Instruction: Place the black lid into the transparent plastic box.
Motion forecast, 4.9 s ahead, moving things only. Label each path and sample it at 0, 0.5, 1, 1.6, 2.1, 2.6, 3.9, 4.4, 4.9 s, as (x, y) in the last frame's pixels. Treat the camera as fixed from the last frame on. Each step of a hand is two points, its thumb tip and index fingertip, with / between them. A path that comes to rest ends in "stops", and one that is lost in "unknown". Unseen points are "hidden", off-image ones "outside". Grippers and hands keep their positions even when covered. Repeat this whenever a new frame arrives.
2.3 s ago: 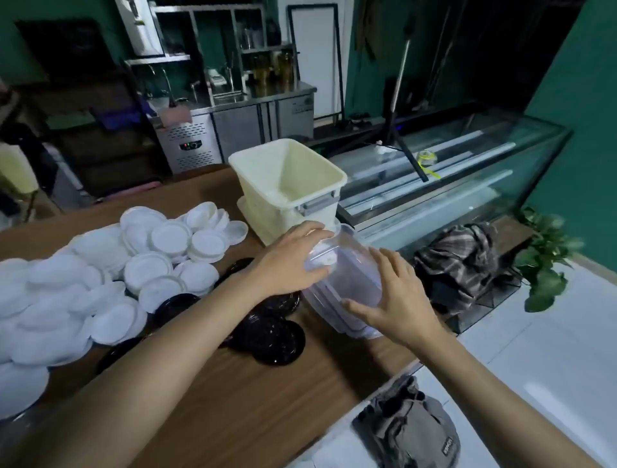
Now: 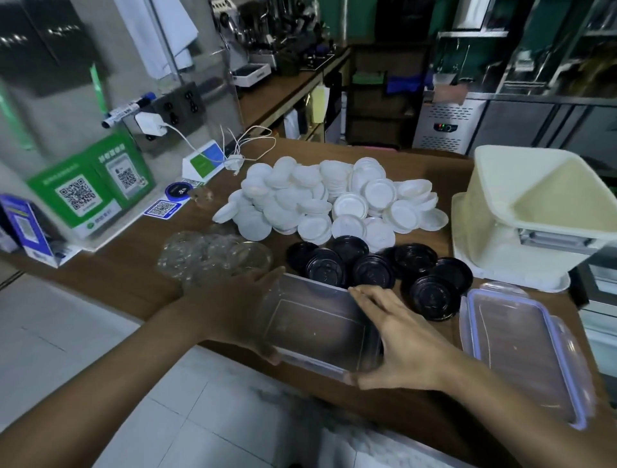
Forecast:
black cup lid: (372, 274) (372, 274) (372, 274) hidden hidden hidden (349, 248) (338, 260) (323, 315)
black cup lid: (325, 270) (325, 270) (325, 270) (325, 270) (335, 255) (328, 236) (336, 255) (316, 236) (315, 255)
right hand: (343, 379)/(349, 277) (346, 376)/(358, 272) (344, 329)/(357, 254) (343, 265)/(349, 251) (339, 262)/(345, 251) (340, 229)/(340, 228) (337, 263)/(352, 242) (319, 283)/(340, 241) (312, 345)/(326, 296)

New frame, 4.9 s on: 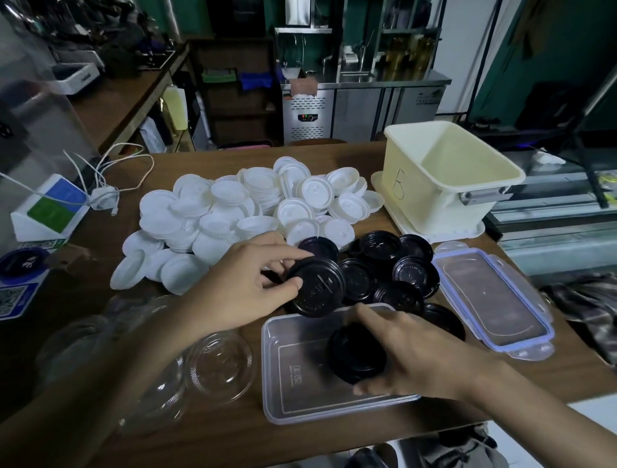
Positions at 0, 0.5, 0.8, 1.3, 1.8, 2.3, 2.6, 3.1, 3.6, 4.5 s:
black cup lid: (315, 287) (316, 306) (334, 325) (364, 348) (370, 355) (367, 354) stops
black cup lid: (380, 245) (380, 245) (380, 245) (380, 245) (380, 245) (380, 245) (380, 245) (380, 245) (380, 245) (366, 238)
left hand: (298, 282)/(314, 257) (301, 300)/(322, 277) (321, 314)/(337, 296) (359, 324)/(365, 307) (372, 380)/(379, 315) (366, 375)/(369, 328) (367, 372)/(366, 327) (371, 374)/(361, 326) (357, 298)/(356, 291) (334, 292)/(330, 280)
right hand: (358, 393)/(344, 327) (354, 389)/(335, 329) (377, 363)/(365, 317) (394, 344)/(387, 311) (404, 339)/(388, 312) (401, 339)/(385, 312) (400, 341)/(385, 312) (397, 341)/(384, 312) (390, 287)/(381, 263) (380, 241)/(379, 236)

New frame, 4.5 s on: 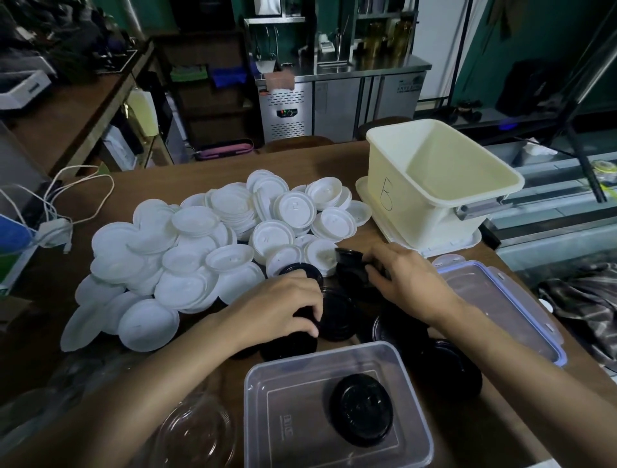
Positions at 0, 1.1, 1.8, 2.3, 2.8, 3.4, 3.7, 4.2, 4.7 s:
black cup lid: (355, 265) (352, 287) (365, 408) (370, 419) (371, 420) (373, 444) (373, 444) hidden hidden
black cup lid: hidden (292, 288) (302, 314) (306, 325) (314, 342) (331, 358) (356, 364) (367, 413) (369, 413)
left hand: (322, 334)/(316, 321) (290, 310)/(287, 293) (305, 339)/(286, 331) (306, 342)/(284, 343) (310, 355)/(296, 350) (324, 359)/(327, 346) (336, 359)/(348, 349) (353, 401)/(344, 365) (355, 405)/(351, 383)
right hand: (370, 268)/(369, 261) (369, 283)/(357, 253) (366, 386)/(350, 364) (370, 388)/(353, 373) (373, 393)/(354, 374) (365, 400)/(366, 335) (363, 417)/(363, 324) (384, 459)/(360, 369) (394, 456)/(377, 392)

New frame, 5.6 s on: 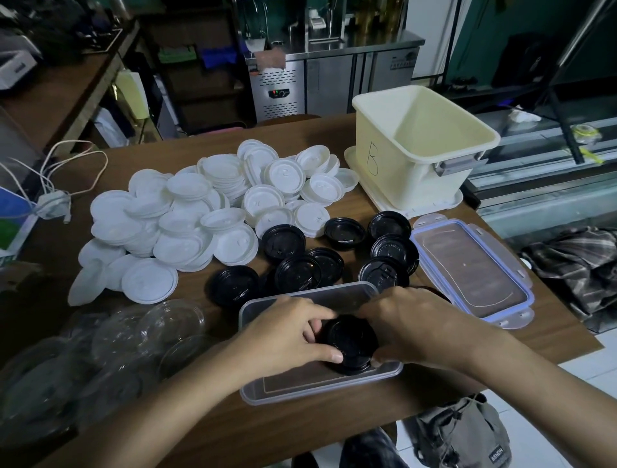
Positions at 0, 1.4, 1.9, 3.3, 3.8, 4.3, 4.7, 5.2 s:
black cup lid: (297, 274) (297, 274) (286, 263) (322, 272) (348, 337) (361, 342) (363, 349) hidden
black cup lid: (234, 287) hidden (241, 281) (258, 251) (295, 280) (327, 335) (342, 336) (354, 335)
left hand: (345, 357)/(345, 312) (291, 279)/(304, 268) (257, 280)/(265, 266) (246, 260)/(262, 227) (277, 271)/(295, 247) (316, 313)/(337, 295) (334, 313)/(349, 299) (349, 325)/(351, 296)
right hand: (371, 363)/(356, 322) (338, 282)/(327, 259) (321, 283)/(304, 273) (345, 268)/(327, 243) (354, 317)/(330, 294) (363, 321)/(353, 302) (376, 313)/(358, 303) (370, 359)/(350, 305)

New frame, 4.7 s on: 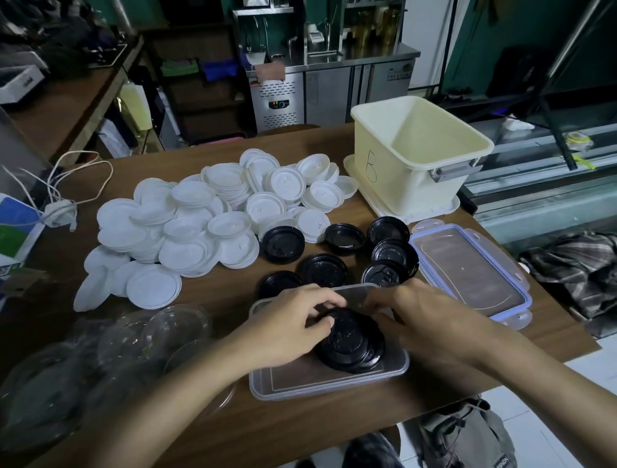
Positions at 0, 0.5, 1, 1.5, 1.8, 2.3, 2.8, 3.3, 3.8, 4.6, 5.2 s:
black cup lid: (343, 338) (356, 337) (354, 337) (350, 339) (351, 342) (340, 348) (340, 348) (340, 348) (340, 348) (340, 348) hidden
black cup lid: (280, 286) (280, 286) (280, 286) (280, 286) (280, 286) (280, 286) (280, 286) (280, 286) (270, 277) (292, 270) (340, 342)
black cup lid: (322, 271) (322, 271) (322, 271) (322, 271) (322, 271) (322, 271) (322, 271) (322, 271) (316, 265) (336, 240) (373, 274)
left hand: (336, 315)/(350, 301) (350, 327)/(352, 299) (356, 350)/(355, 299) (351, 357)/(351, 305) (354, 363)/(350, 314) (344, 369)/(345, 310) (321, 330)/(325, 298) (276, 288)/(284, 273) (275, 287)/(277, 273) (286, 277)/(290, 240) (335, 336)/(352, 302)
right hand: (377, 315)/(359, 305) (371, 360)/(351, 308) (370, 353)/(346, 303) (368, 359)/(356, 319) (370, 359)/(361, 322) (360, 369)/(345, 326) (350, 324)/(340, 291) (339, 275)/(323, 261) (328, 286)/(322, 275) (345, 231)/(324, 225) (379, 263)/(367, 238)

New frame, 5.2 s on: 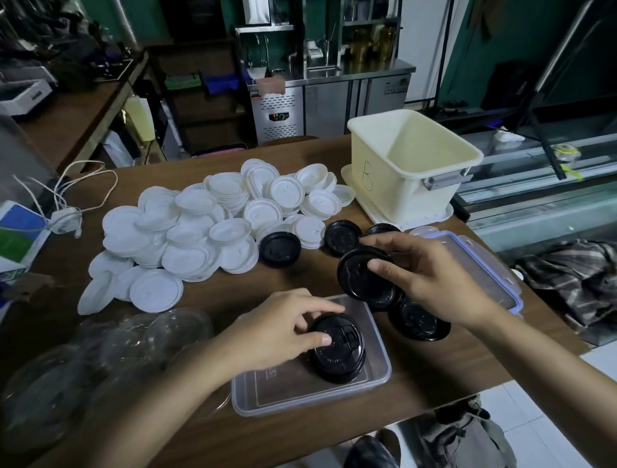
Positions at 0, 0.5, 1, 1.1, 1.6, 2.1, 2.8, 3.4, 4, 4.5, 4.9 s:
black cup lid: (336, 342) (333, 356) hidden hidden hidden hidden hidden hidden hidden hidden hidden
black cup lid: (367, 276) (353, 325) (340, 341) (341, 342) (341, 336) (343, 336) (343, 339) (331, 337) (331, 343) stops
left hand: (332, 336)/(348, 304) (315, 331)/(325, 302) (345, 375)/(336, 309) (343, 370)/(337, 308) (337, 360)/(334, 299) (338, 347)/(339, 293) (340, 351)/(341, 305) (327, 334)/(329, 288) (292, 259)/(294, 246) (286, 280)/(289, 267) (298, 279)/(284, 263)
right hand: (373, 265)/(362, 242) (353, 307)/(343, 294) (341, 324)/(336, 312) (342, 323)/(338, 312) (359, 325)/(344, 306) (360, 348)/(345, 310) (362, 361)/(348, 319) (341, 347)/(335, 301) (340, 249)/(342, 235) (336, 253)/(337, 250) (330, 249)/(343, 240)

